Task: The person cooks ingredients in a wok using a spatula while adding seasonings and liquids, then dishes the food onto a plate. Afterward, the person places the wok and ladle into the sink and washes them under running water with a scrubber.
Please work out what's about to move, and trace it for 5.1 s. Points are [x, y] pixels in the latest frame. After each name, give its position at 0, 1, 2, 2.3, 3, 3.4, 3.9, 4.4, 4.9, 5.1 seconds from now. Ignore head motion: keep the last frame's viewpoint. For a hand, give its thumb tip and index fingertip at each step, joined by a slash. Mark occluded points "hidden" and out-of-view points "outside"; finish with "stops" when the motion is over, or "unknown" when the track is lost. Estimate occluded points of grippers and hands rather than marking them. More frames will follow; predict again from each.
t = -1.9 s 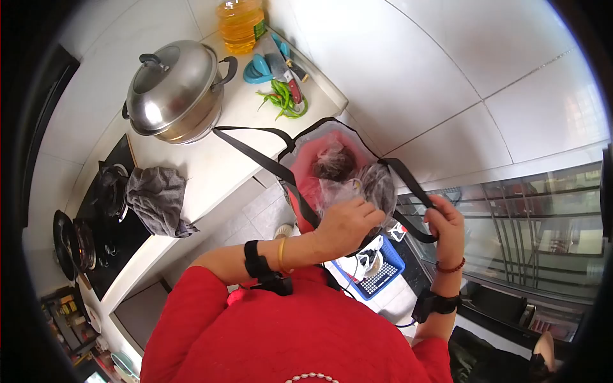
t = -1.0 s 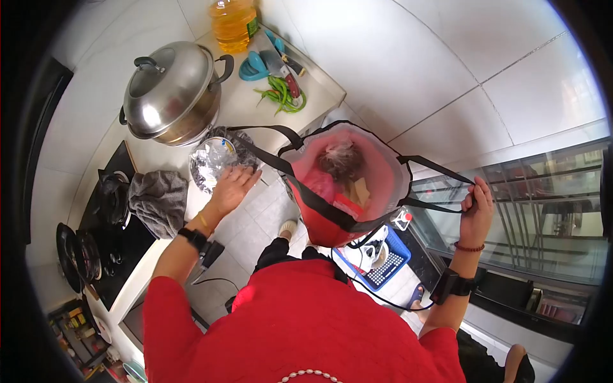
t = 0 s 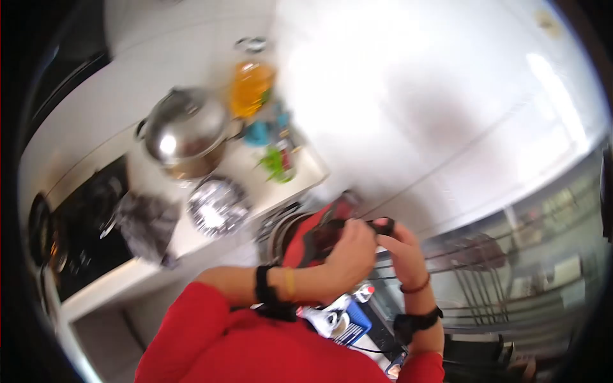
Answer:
red and black tote bag: [316, 235] [430, 181] [456, 123] [449, 124] stops
plastic-wrapped round seaweed pack: [218, 206] [218, 206] [218, 206] [218, 205] [185, 303] outside hidden hidden hidden hidden
left hand: [366, 254]/[363, 237] [263, 207]/[271, 194] [170, 224]/[166, 225] [211, 215]/[193, 220] [178, 320]/[177, 311] outside unknown
right hand: [382, 238]/[377, 224] [536, 43]/[536, 54] [550, 67]/[557, 58] [349, 222]/[345, 214] [263, 323]/[259, 313] [183, 369]/[181, 366] outside unknown

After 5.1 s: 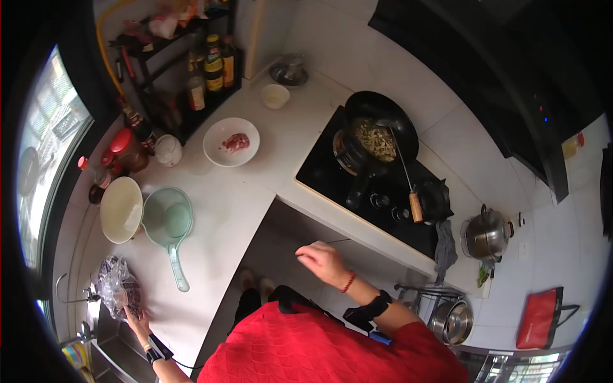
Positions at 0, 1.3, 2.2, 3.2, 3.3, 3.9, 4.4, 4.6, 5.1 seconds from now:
steel ladle with wooden handle: [405, 172] [412, 149] [413, 150] [403, 147] [405, 148] [401, 158] [410, 168] [411, 169] [420, 167]
small white bowl: [275, 96] [275, 96] [275, 96] [272, 96] [271, 96] [278, 90] [297, 109] [308, 113] [328, 121]
left hand: [129, 305]/[128, 302] [172, 173]/[171, 171] [229, 122]/[229, 121] [263, 94]/[263, 99] [264, 98]/[264, 102] [274, 92]/[275, 95] [289, 113]/[294, 115] [300, 117]/[306, 120] [323, 122]/[326, 129]
right hand: [303, 257]/[303, 253] [421, 193]/[419, 188] [417, 185]/[415, 179] [421, 207]/[416, 203] [428, 207]/[420, 205] [425, 211]/[414, 210] [431, 211]/[419, 211] [433, 210]/[420, 210] [443, 211]/[428, 208]

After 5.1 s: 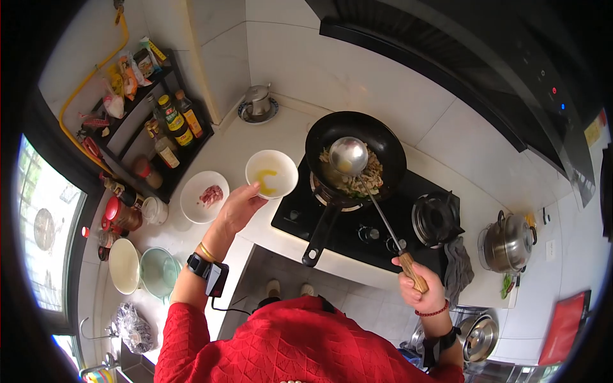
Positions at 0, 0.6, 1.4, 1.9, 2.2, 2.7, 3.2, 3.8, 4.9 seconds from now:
steel ladle with wooden handle: [381, 213] [370, 199] [343, 173] [329, 160] [353, 199] [395, 274] [345, 207] [340, 203] [329, 200]
small white bowl: [271, 173] [305, 160] [281, 290] hidden hidden [196, 204] [247, 212] [246, 181] [247, 181]
left hand: [256, 182]/[268, 184] [290, 167]/[300, 167] outside/[258, 216] unknown
right hand: [417, 264]/[397, 261] [411, 295]/[398, 277] [395, 265]/[386, 259] [392, 257]/[382, 255] [389, 250]/[379, 249] [392, 254]/[386, 260] [380, 252]/[370, 249] [368, 252]/[359, 248] [358, 246]/[352, 246]

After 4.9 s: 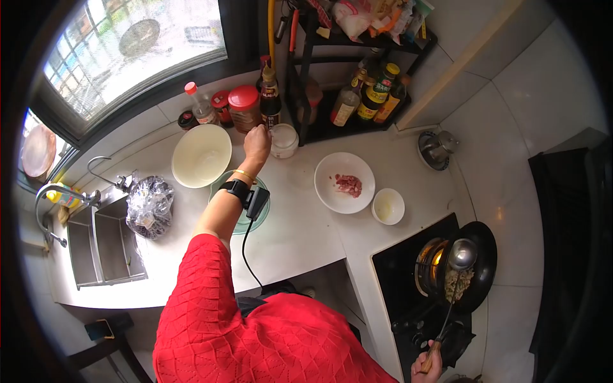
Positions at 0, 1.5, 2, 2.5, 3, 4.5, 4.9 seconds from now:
steel ladle with wooden handle: [451, 304] [463, 327] [467, 335] [473, 327] [463, 333] [465, 335] [479, 322]
small white seasoning spoon: [275, 140] [441, 217] [478, 264] [480, 267] [413, 187] [270, 136] hidden
left hand: [270, 131]/[265, 131] [434, 204]/[429, 206] [478, 253]/[474, 253] [477, 261]/[478, 260] [398, 178]/[397, 174] [259, 132]/[258, 134] [263, 131]/[261, 132]
right hand: [438, 348]/[434, 344] [435, 369]/[434, 361] [432, 379]/[431, 370] [442, 364]/[443, 358] outside/[438, 382] outside/[467, 382] [457, 361]/[461, 354]

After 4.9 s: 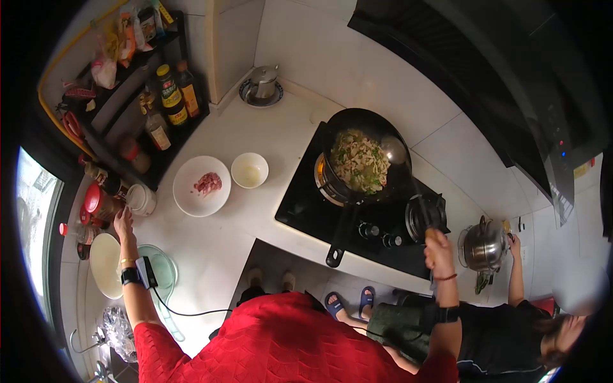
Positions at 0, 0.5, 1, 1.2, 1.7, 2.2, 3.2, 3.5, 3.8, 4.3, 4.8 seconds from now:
steel ladle with wooden handle: [417, 191] [395, 186] [415, 218] [414, 214] [430, 217] [415, 205] [396, 202] [398, 209] stops
pink and green MSG packet: [103, 71] [103, 71] [103, 71] [103, 71] [103, 71] [103, 71] [97, 68] [92, 49] [201, 156] [241, 200] [273, 172]
left hand: [126, 207]/[126, 207] [163, 197]/[170, 213] [189, 209]/[196, 219] [197, 205]/[203, 214] [190, 213]/[198, 220] [154, 171]/[156, 169] [96, 47]/[88, 36] unknown
right hand: [429, 239]/[429, 230] [412, 230]/[416, 213] [455, 279]/[456, 261] [441, 268]/[445, 251] [464, 267]/[467, 252] [422, 256]/[426, 243] [405, 251]/[422, 235] [385, 242]/[394, 220] [235, 210]/[240, 177] [272, 210]/[247, 208] [357, 264]/[364, 223]

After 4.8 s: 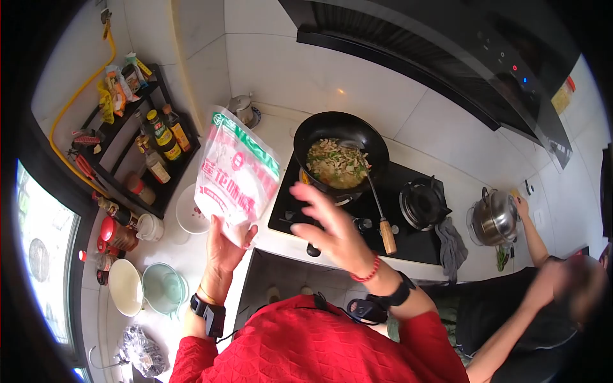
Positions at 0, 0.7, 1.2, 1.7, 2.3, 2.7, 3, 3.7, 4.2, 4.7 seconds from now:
steel ladle with wooden handle: [374, 193] [381, 178] [368, 197] [353, 210] [350, 211] [347, 212] [346, 211] [345, 212] [346, 213] [353, 212]
pink and green MSG packet: [237, 174] [240, 149] [249, 138] [251, 139] [257, 146] [260, 149] [262, 151] [267, 154] stops
left hand: [209, 215]/[232, 201] [216, 181]/[224, 173] [230, 164]/[233, 153] [240, 160]/[240, 151] [245, 165]/[242, 155] [247, 167]/[245, 158] [250, 169]/[243, 156] [253, 171]/[246, 154] stops
right hand: [296, 229]/[300, 194] [396, 227]/[398, 229] [415, 262]/[402, 249] [416, 273]/[395, 261] [413, 268]/[390, 259] [409, 267]/[387, 260] [408, 266]/[386, 258] stops

